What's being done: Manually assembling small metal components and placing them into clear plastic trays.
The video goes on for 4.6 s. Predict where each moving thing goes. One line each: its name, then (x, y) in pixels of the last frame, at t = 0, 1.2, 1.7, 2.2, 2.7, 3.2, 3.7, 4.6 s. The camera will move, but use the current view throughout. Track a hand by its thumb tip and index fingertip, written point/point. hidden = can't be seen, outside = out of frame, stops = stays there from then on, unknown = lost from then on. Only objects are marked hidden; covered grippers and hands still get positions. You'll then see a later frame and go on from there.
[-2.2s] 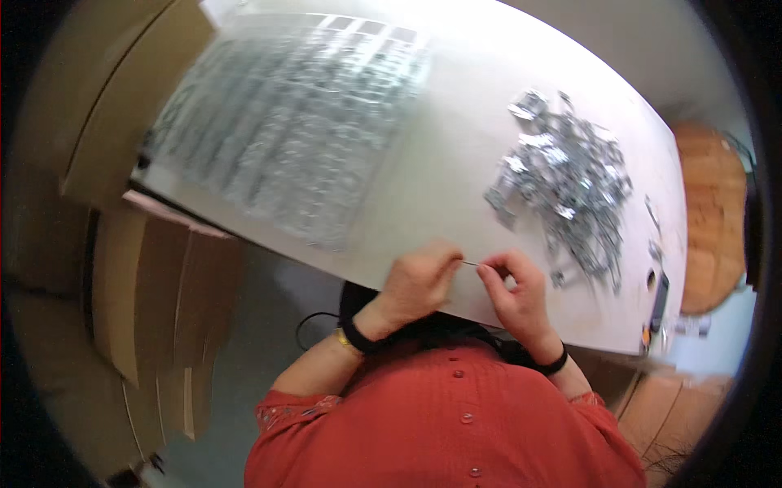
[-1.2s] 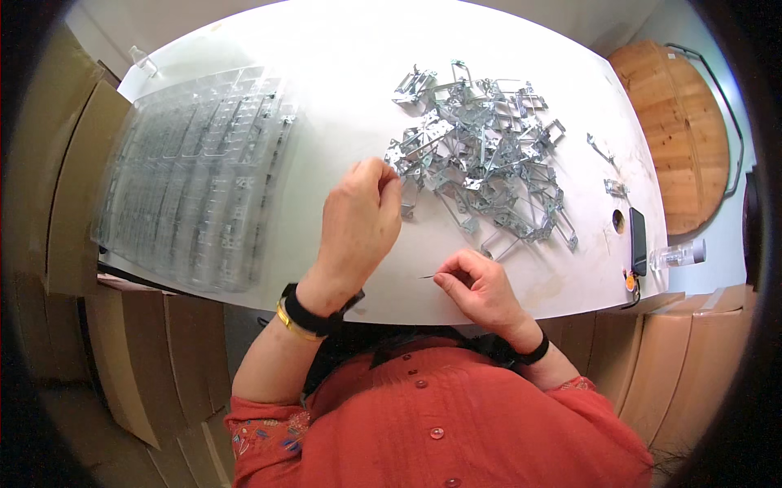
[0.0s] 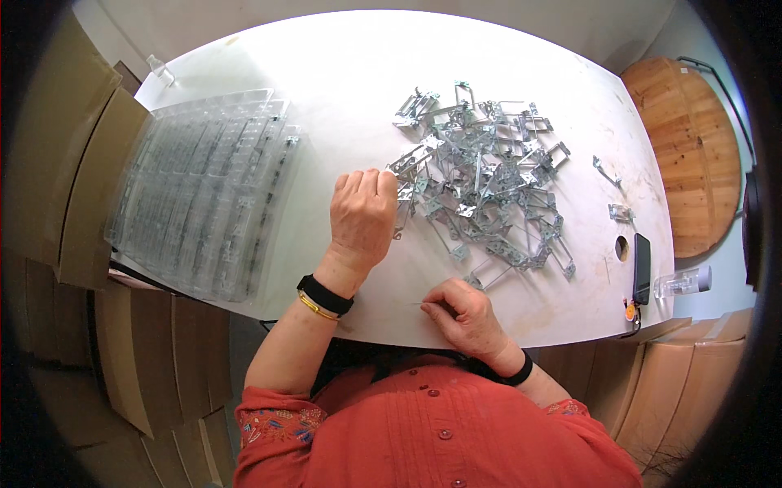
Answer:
rectangular metal frame bracket: (413, 157) (421, 179) (424, 178) (416, 188) (418, 191) (389, 205) (344, 255) (337, 261)
left hand: (384, 186)/(384, 191) (409, 199)/(396, 177) (412, 200)/(398, 174) (420, 207)/(411, 176) (426, 208)/(420, 176) (383, 231)/(372, 194) (335, 279)/(319, 250) (323, 283)/(308, 255)

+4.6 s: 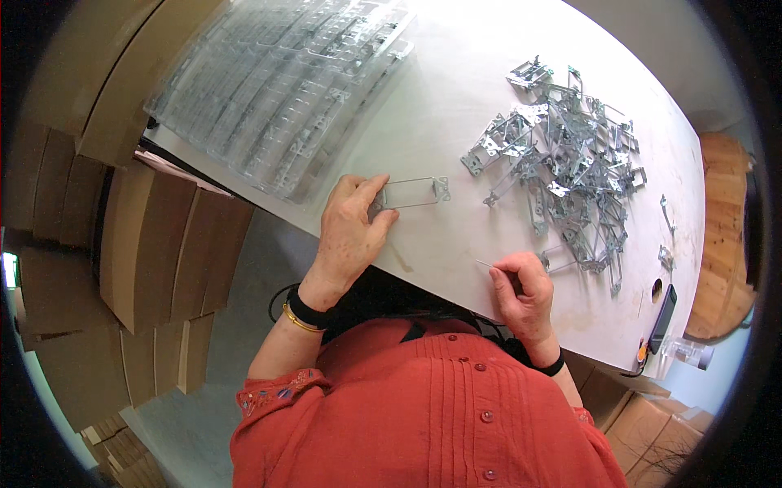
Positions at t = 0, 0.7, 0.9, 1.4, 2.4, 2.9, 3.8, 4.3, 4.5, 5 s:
thin metal pin tool: hidden (486, 264) (486, 265) (485, 263) (489, 262) (497, 251) (476, 255) (450, 234) (446, 232) (446, 228)
rectangular metal frame bracket: (409, 194) (410, 199) (409, 201) (407, 196) (396, 211) (401, 206) (403, 229) (404, 238) stops
left hand: (389, 212)/(383, 177) (391, 212)/(382, 176) (388, 213)/(377, 176) (440, 207)/(445, 179) (395, 224)/(387, 212) (384, 217)/(378, 211) (379, 231)/(379, 232) (378, 238)/(372, 243) (377, 239)/(368, 246) (379, 243)/(368, 251)

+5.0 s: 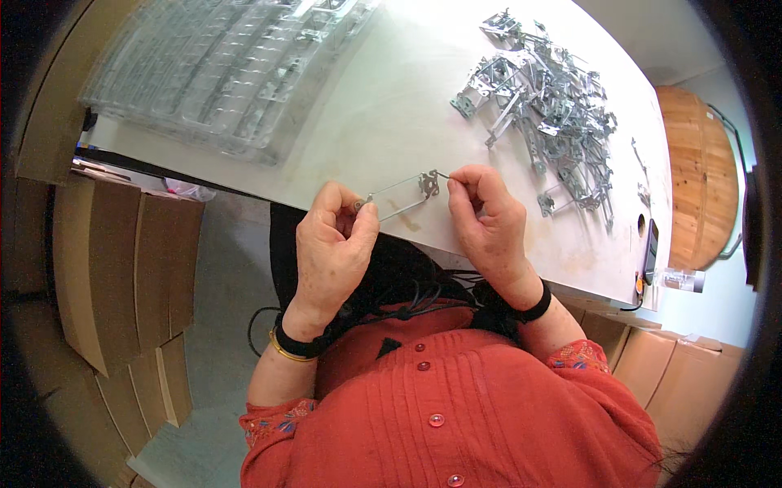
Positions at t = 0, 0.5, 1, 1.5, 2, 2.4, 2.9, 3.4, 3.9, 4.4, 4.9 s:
thin metal pin tool: (445, 177) (447, 177) (442, 180) (439, 181) (441, 189) (441, 188) (445, 185) (444, 186) stops
right hand: (456, 185)/(459, 180) (455, 188)/(459, 182) (451, 194)/(454, 185) (449, 195)/(451, 185) (450, 200)/(454, 193) stops

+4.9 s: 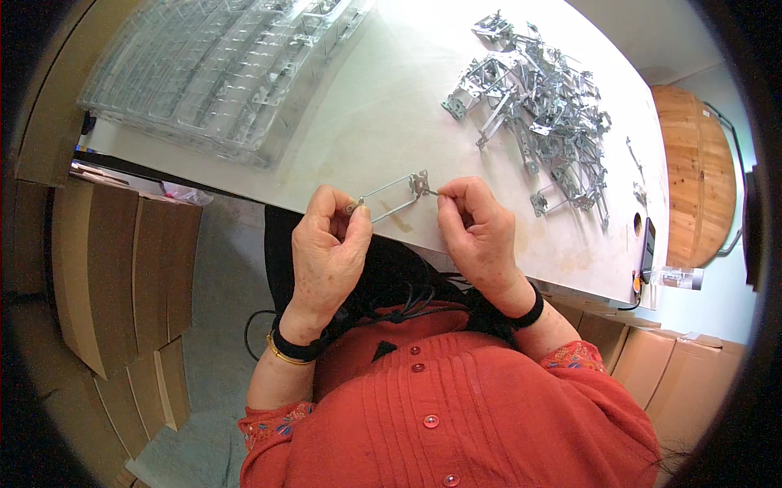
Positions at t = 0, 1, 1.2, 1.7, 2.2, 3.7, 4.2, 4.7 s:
rectangular metal frame bracket: (389, 198) (388, 198) (388, 198) (388, 197) (387, 196) (375, 151) (379, 150) (377, 180)
left hand: (365, 209)/(356, 217) (364, 209)/(355, 217) (364, 208)/(356, 216) (364, 209)/(355, 217) (364, 206)/(354, 215) (353, 150)/(329, 135) (392, 164)/(385, 146) (375, 183)/(367, 168)

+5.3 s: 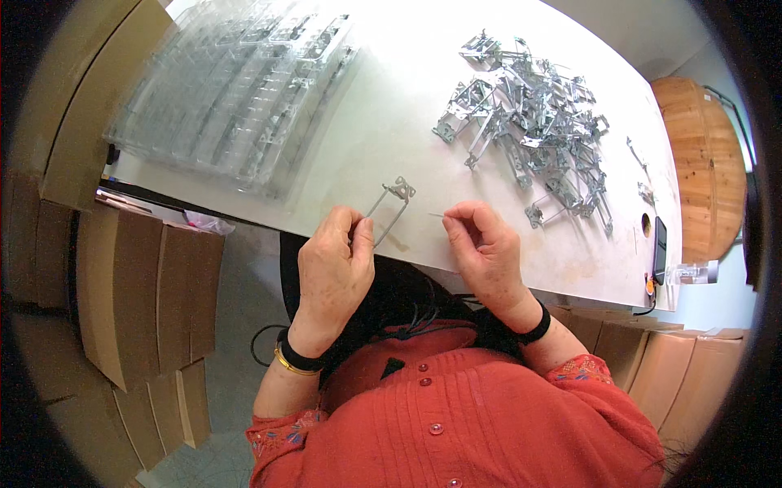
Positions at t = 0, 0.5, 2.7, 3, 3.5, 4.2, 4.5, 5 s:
thin metal pin tool: (439, 216) (437, 210) (425, 210) (428, 213) (430, 214) (426, 216) stops
rectangular metal frame bracket: (385, 215) (389, 231) stops
right hand: (450, 221)/(454, 215) (449, 219)/(450, 214) (435, 221)/(436, 214) (438, 223)/(440, 215) (440, 224)/(445, 218) (436, 225)/(439, 219) stops

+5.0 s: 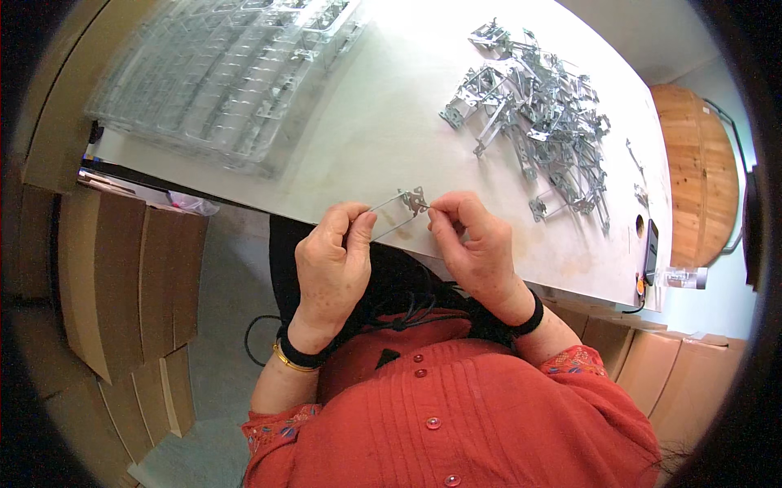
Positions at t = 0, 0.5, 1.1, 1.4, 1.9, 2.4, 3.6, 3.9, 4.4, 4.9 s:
thin metal pin tool: (425, 206) (426, 201) (430, 208) (427, 211) (429, 214) (432, 206) (436, 205) (440, 202) stops
rectangular metal frame bracket: (389, 216) (389, 215) (387, 219) (390, 222) (389, 222) (389, 220) (377, 194) (378, 187) (389, 202) (392, 199)
left hand: (370, 213)/(363, 211) (370, 214)/(364, 210) (372, 222)/(366, 218) (376, 226)/(367, 223) (376, 226)/(365, 222) (375, 224)/(366, 221) (365, 206)/(357, 193) (348, 207)/(355, 186) (348, 219)/(360, 192) (359, 221)/(351, 191)
right hand: (435, 214)/(439, 208) (433, 211)/(437, 204) (440, 216)/(443, 209) (437, 215)/(439, 210) (440, 218)/(442, 214) (442, 213)/(445, 208) (446, 211)/(448, 207) (450, 207)/(451, 203) stops

